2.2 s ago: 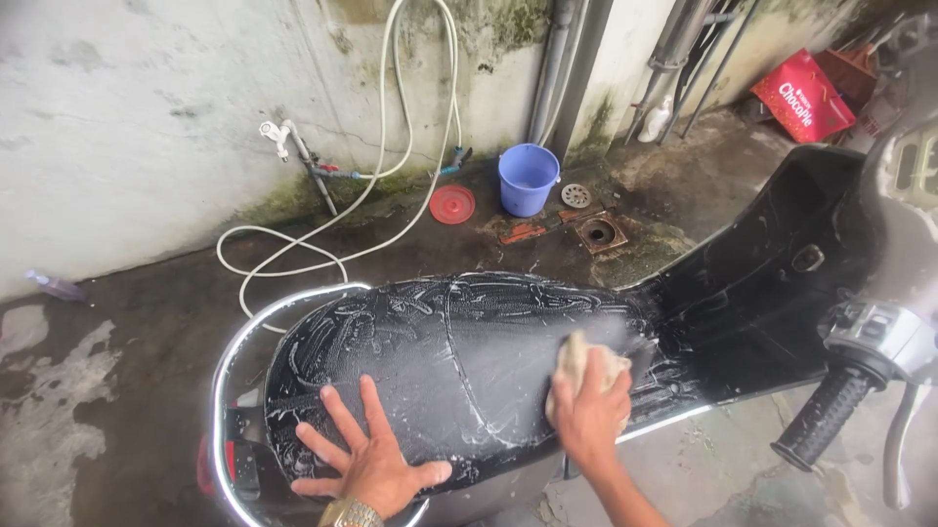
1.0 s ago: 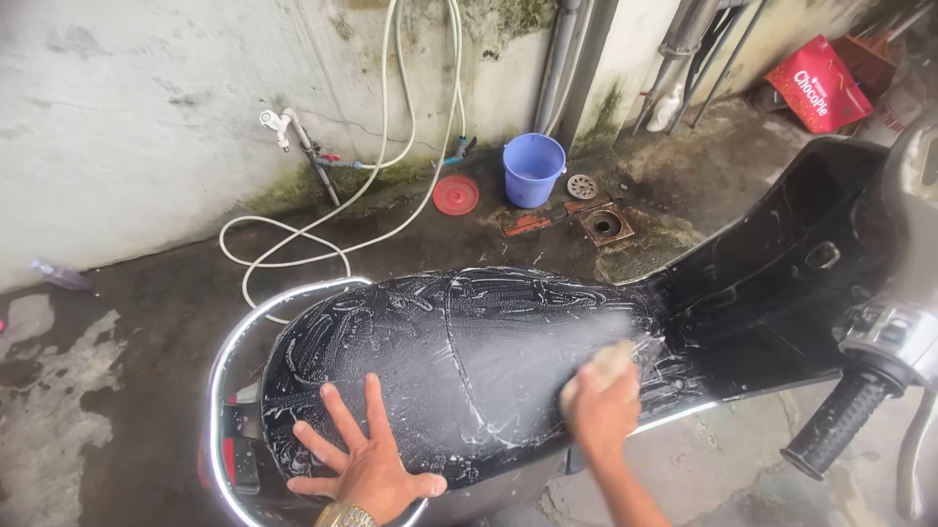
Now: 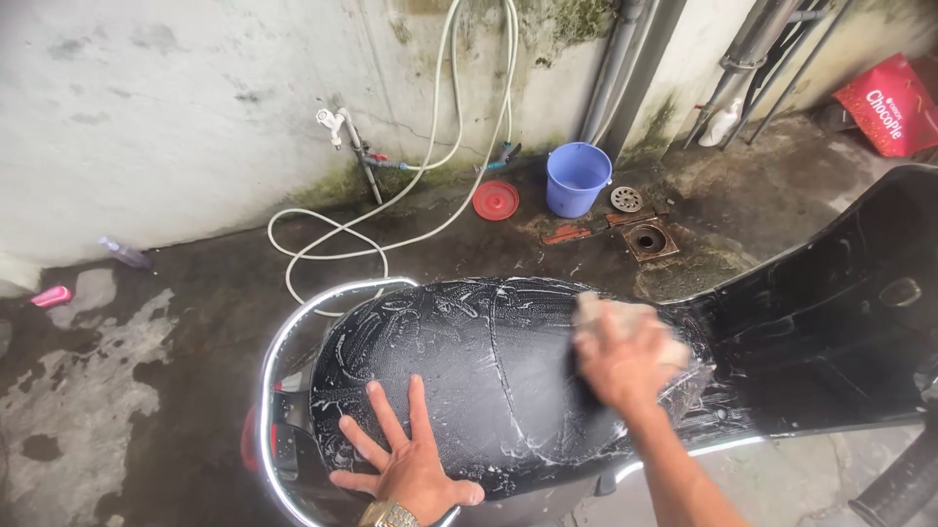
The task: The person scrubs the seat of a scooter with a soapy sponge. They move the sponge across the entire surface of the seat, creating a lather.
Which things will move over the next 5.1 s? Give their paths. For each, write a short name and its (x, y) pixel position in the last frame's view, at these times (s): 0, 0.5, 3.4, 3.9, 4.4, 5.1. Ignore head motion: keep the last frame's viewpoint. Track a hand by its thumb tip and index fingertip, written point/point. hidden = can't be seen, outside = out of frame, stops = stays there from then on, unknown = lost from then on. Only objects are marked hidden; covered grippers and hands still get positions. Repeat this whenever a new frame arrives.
beige soapy sponge cloth: (624, 329) (548, 388) (657, 413) (633, 451) (672, 422) (639, 352)
right hand: (588, 332)/(604, 307) (531, 410)/(531, 361) (632, 400)/(665, 401) (624, 415)/(639, 423) (659, 398)/(688, 404) (602, 365)/(625, 329)

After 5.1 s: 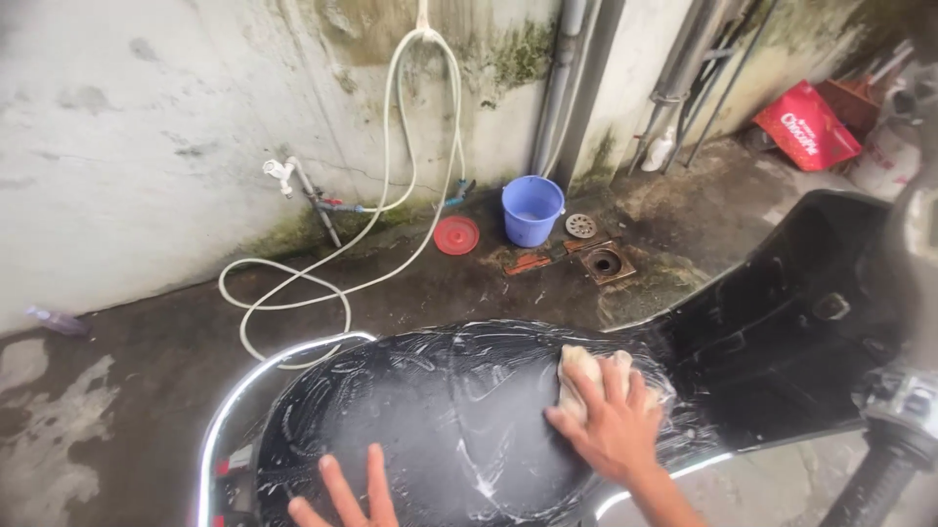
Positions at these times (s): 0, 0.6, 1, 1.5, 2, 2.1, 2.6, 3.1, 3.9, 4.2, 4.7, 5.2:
beige soapy sponge cloth: (595, 382) (545, 340) (434, 363) (584, 368) (637, 367) (569, 412) (600, 440) outside (634, 373) (563, 384) (534, 431) (560, 453)
left hand: (367, 487)/(371, 439) (351, 522)/(371, 441) (347, 515)/(371, 443) (344, 520)/(377, 440) (370, 486)/(379, 438) (373, 486)/(380, 442) outside/(378, 441) outside/(379, 441) outside/(373, 448) outside/(377, 438) outside/(375, 441) outside/(379, 443)
right hand: (561, 400)/(581, 359) (504, 353)/(524, 320) (408, 400)/(413, 346) (543, 395)/(554, 357) (586, 368)/(614, 341) (533, 457)/(538, 397) (560, 451)/(606, 420) (538, 472)/(565, 468) (594, 365)/(625, 352) (516, 406)/(537, 365) (493, 457)/(515, 405) (535, 480)/(546, 434)

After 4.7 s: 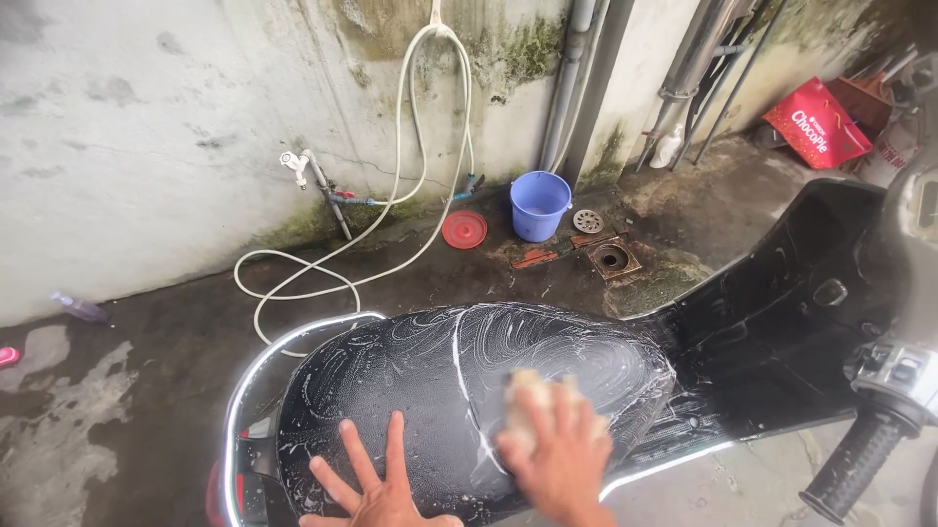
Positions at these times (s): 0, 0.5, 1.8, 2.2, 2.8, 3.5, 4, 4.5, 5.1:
beige soapy sponge cloth: (542, 411) (567, 430) (595, 323) (312, 346) (544, 361) (439, 439) (466, 428) (480, 445) (342, 412)
left hand: outside/(391, 416) (390, 503)/(396, 417) (385, 453)/(381, 421) (395, 446)/(387, 420) (383, 458)/(388, 423) (383, 463)/(385, 426) (385, 461)/(385, 425) (378, 459)/(382, 422) outside/(280, 488)
right hand: (503, 434)/(524, 387) (542, 455)/(554, 412) (548, 308)/(577, 296) (280, 390)/(288, 343) (509, 359)/(526, 328) (430, 455)/(419, 422) (445, 445)/(455, 417) (485, 439)/(465, 429) (306, 477)/(308, 424)

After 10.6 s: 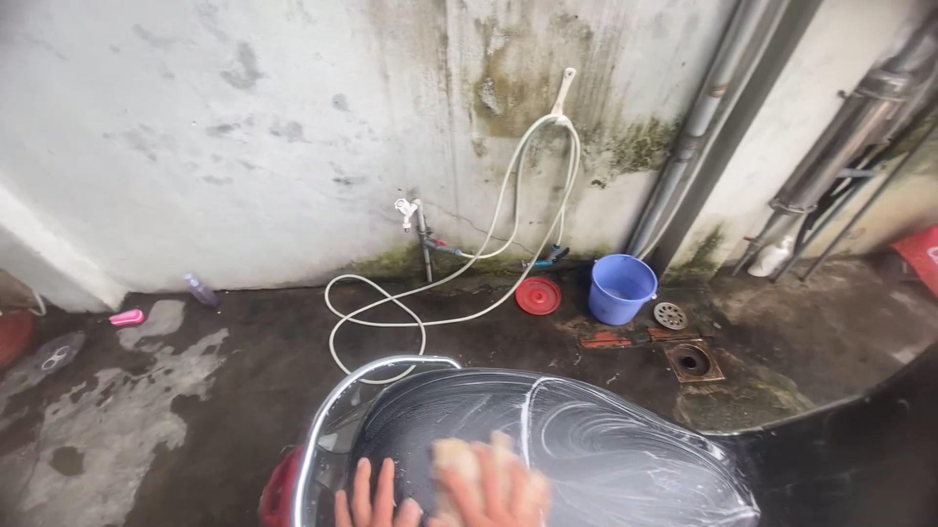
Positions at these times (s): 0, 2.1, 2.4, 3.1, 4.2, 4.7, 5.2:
beige soapy sponge cloth: (479, 471) (357, 460) (447, 361) (508, 520) (419, 395) (413, 437) (385, 455)
left hand: (414, 510)/(397, 485) (391, 450)/(373, 439) (485, 375)/(459, 356) outside/(548, 507) (463, 408)/(438, 378) (453, 454)/(442, 436) (422, 454)/(400, 451)

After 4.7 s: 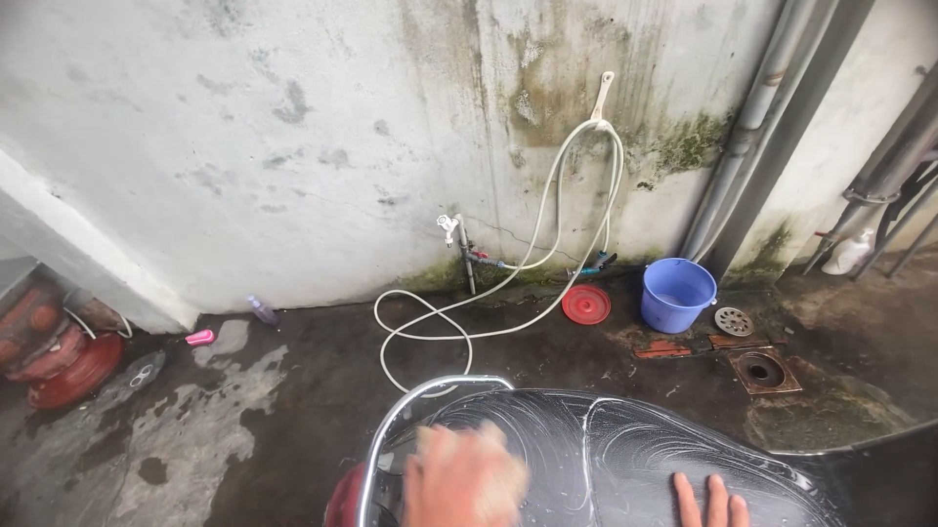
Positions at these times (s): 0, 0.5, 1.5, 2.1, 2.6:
beige soapy sponge cloth: (469, 461) (442, 477) (547, 525) (560, 486) (537, 507)
left hand: (510, 479)/(497, 459) (478, 476)/(457, 473) (576, 521)/(577, 512) (601, 494)/(588, 462) outside/(567, 501)

